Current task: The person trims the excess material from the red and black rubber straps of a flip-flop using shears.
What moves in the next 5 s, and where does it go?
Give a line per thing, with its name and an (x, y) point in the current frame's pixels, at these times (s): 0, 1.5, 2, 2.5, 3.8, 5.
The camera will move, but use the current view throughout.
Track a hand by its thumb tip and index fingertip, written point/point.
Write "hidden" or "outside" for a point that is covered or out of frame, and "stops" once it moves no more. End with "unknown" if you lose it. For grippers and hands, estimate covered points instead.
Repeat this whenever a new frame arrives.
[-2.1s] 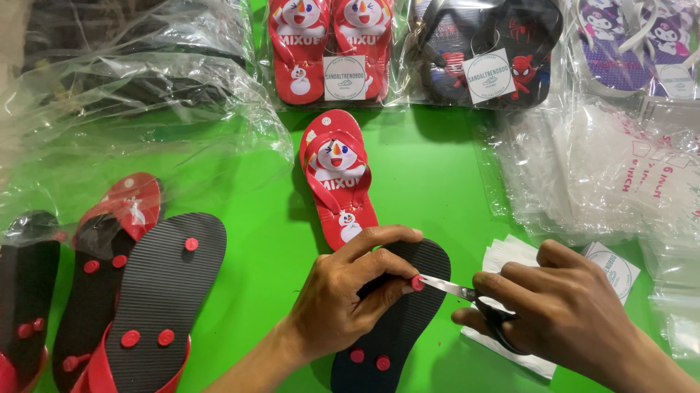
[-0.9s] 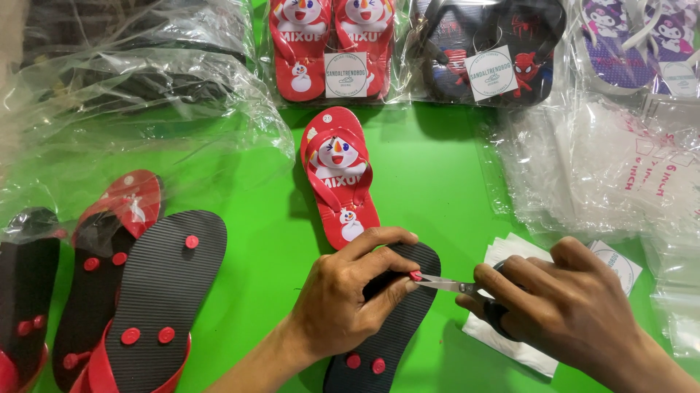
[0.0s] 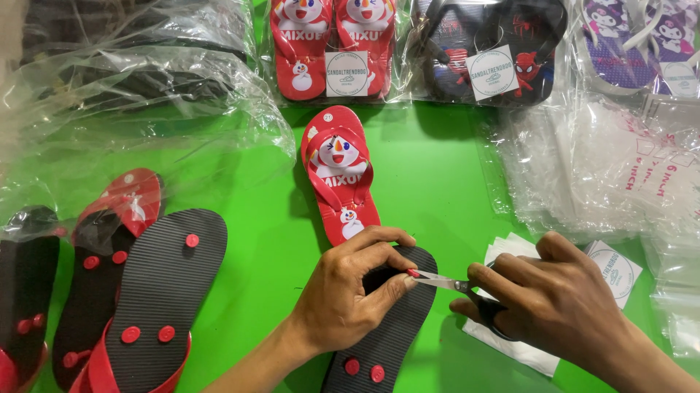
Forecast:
right hand: (453, 303)/(485, 287) (456, 316)/(481, 286) (452, 332)/(478, 294) (452, 335)/(478, 296) (457, 336)/(481, 293) (452, 331)/(481, 296)

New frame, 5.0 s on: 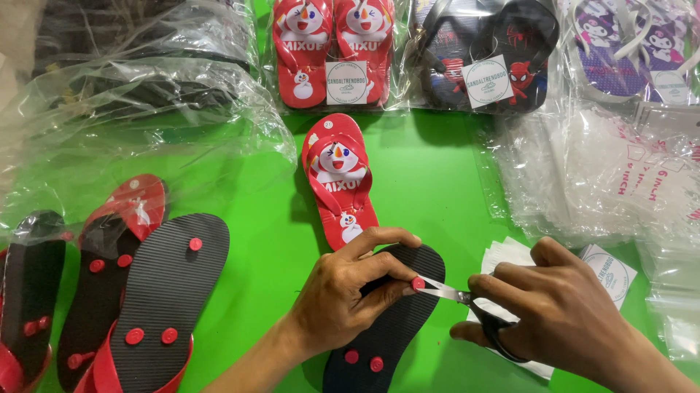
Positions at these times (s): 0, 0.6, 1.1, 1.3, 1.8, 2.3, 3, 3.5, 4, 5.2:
black-soled flip-flop with red straps: (388, 321) (388, 322) (388, 323) (389, 323) (387, 324) (381, 310) (374, 274) (402, 241) (368, 230) (427, 256)
black-handled scissors: (464, 297) (469, 295) (465, 299) (465, 301) (467, 298) (467, 285) (468, 314) (499, 305) (470, 329) (487, 337)
left hand: (414, 284)/(413, 280) (413, 283)/(416, 284) (416, 288)/(416, 284) (417, 289)/(414, 282) (415, 289)/(415, 287) (405, 267)/(405, 261) (347, 243)/(333, 224) (420, 298)/(396, 243) (406, 288)/(379, 231) (413, 301)/(392, 228)
right hand: (449, 333)/(478, 298) (456, 314)/(486, 300) (449, 337)/(478, 300) (450, 334)/(483, 305) (454, 327)/(484, 304) (455, 325)/(478, 287) (434, 340)/(430, 313) (458, 314)/(460, 283) (507, 382)/(452, 361) (489, 382)/(484, 367)

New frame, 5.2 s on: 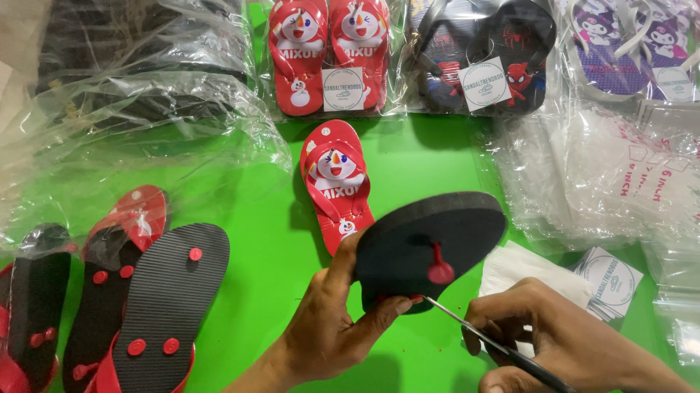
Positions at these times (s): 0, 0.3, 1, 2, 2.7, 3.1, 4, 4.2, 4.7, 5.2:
black-soled flip-flop with red straps: (419, 255) (409, 253) (393, 242) (367, 221) (367, 240) (370, 240) (374, 241) (375, 241) (365, 239) (374, 229)
black-handled scissors: (481, 336) (467, 328) (460, 314) (467, 316) (469, 320) (480, 322) (487, 322) (481, 316) (469, 303) (469, 308)
left hand: (406, 301)/(384, 228) (405, 304)/(403, 256) (400, 290)/(384, 229) (395, 277)/(374, 219) (412, 285)/(403, 242) (409, 283)/(404, 242) (410, 291)/(408, 231) (413, 288)/(416, 241) (405, 286)/(400, 221) (402, 279)/(401, 229)
right hand: (481, 381)/(480, 366) (454, 383)/(469, 329) (437, 340)/(477, 311) (514, 345)/(453, 362) (459, 371)/(453, 334) (494, 379)/(470, 351) (482, 382)/(482, 355) (469, 387)/(474, 314) (438, 319)/(484, 290) (441, 362)/(469, 301)

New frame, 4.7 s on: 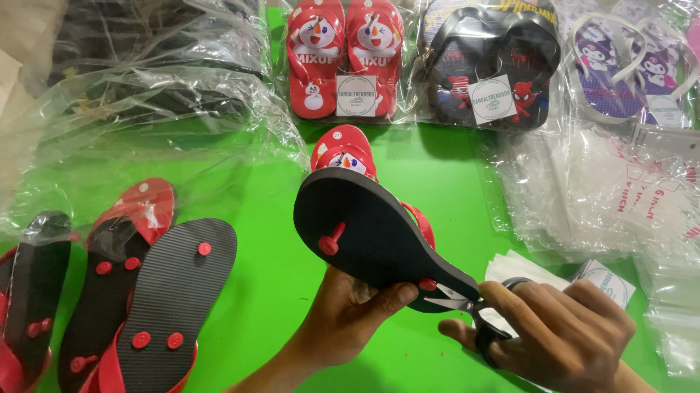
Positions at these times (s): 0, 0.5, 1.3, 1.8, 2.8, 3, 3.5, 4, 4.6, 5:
black-soled flip-flop with red straps: (375, 240) (383, 231) (381, 233) (384, 226) (397, 241) (403, 244) (411, 246) (411, 248) (418, 253) (422, 256)
black-handled scissors: (472, 307) (470, 312) (482, 324) (484, 325) (479, 340) (481, 342) (477, 337) (466, 327) (466, 336) (468, 342)
left hand: (413, 287)/(409, 224) (409, 281)/(409, 233) (409, 283)/(408, 242) (408, 280)/(400, 224) (409, 302)/(406, 297) (408, 308)/(400, 288) (405, 310)/(395, 270) (410, 319)/(410, 272) (422, 327)/(409, 264) (420, 333)/(389, 221)
right hand: (442, 322)/(487, 295) (442, 364)/(471, 305) (490, 366)/(467, 349) (483, 376)/(471, 354) (501, 383)/(468, 364) (501, 386)/(463, 362) (464, 388)/(461, 355) (443, 357)/(469, 323) (456, 386)/(459, 331) (472, 390)/(457, 356)

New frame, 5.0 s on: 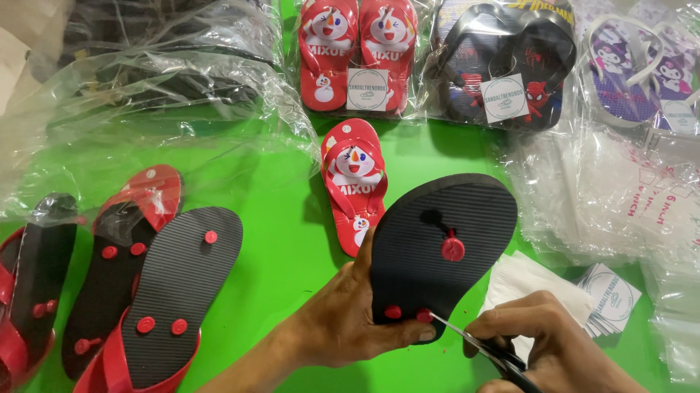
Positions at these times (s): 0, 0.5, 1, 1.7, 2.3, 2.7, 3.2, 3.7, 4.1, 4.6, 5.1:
black-soled flip-flop with red straps: (433, 255) (440, 256) (450, 263) (446, 261) (452, 270) (452, 266) (446, 260) (451, 265) (447, 259) (479, 226) (485, 251)
black-handled scissors: (478, 345) (477, 342) (476, 343) (477, 345) (471, 342) (473, 344) (470, 338) (468, 341) (475, 344) (483, 322) (488, 334)
left hand: (429, 333)/(400, 219) (428, 337)/(382, 218) (425, 332)/(421, 234) (425, 330)/(419, 232) (420, 332)/(421, 232) (424, 332)/(419, 239) (422, 329)/(417, 237) (421, 330)/(422, 241) (417, 329)/(415, 238) (432, 295)/(430, 269) (430, 314)/(418, 300)
right hand: outside/(465, 358) (456, 380)/(479, 359) (470, 392)/(471, 341) (462, 386)/(488, 365) (466, 390)/(469, 343) (461, 387)/(471, 345) (456, 388)/(467, 337) (455, 387)/(466, 341) (457, 386)/(481, 364) (455, 364)/(473, 327) outside/(487, 358)

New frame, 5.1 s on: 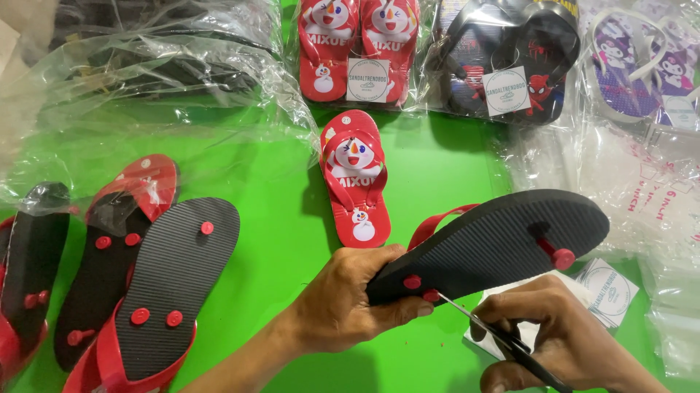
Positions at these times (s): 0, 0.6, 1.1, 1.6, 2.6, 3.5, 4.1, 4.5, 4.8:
black-soled flip-flop with red straps: (488, 246) (485, 245) (494, 263) (493, 265) (489, 274) (471, 282) (481, 231) (488, 226) (467, 215)
black-handled scissors: (489, 329) (486, 327) (481, 323) (477, 326) (474, 327) (473, 331) (493, 329) (480, 332) (483, 329)
left hand: (431, 308)/(418, 294) (430, 308)/(419, 291) (430, 314)/(402, 299) (431, 316)/(403, 299) (426, 320)/(408, 300) (414, 316)/(404, 298) (415, 276)/(412, 280) (424, 283)/(434, 261) (419, 280)/(432, 251)
right hand: (477, 388)/(487, 353) (459, 367)/(487, 334) (477, 378)/(480, 320) (468, 372)/(484, 331) (470, 373)/(485, 332) (469, 373)/(488, 338) (516, 387)/(476, 359) (481, 379)/(468, 361) (507, 381)/(470, 361)

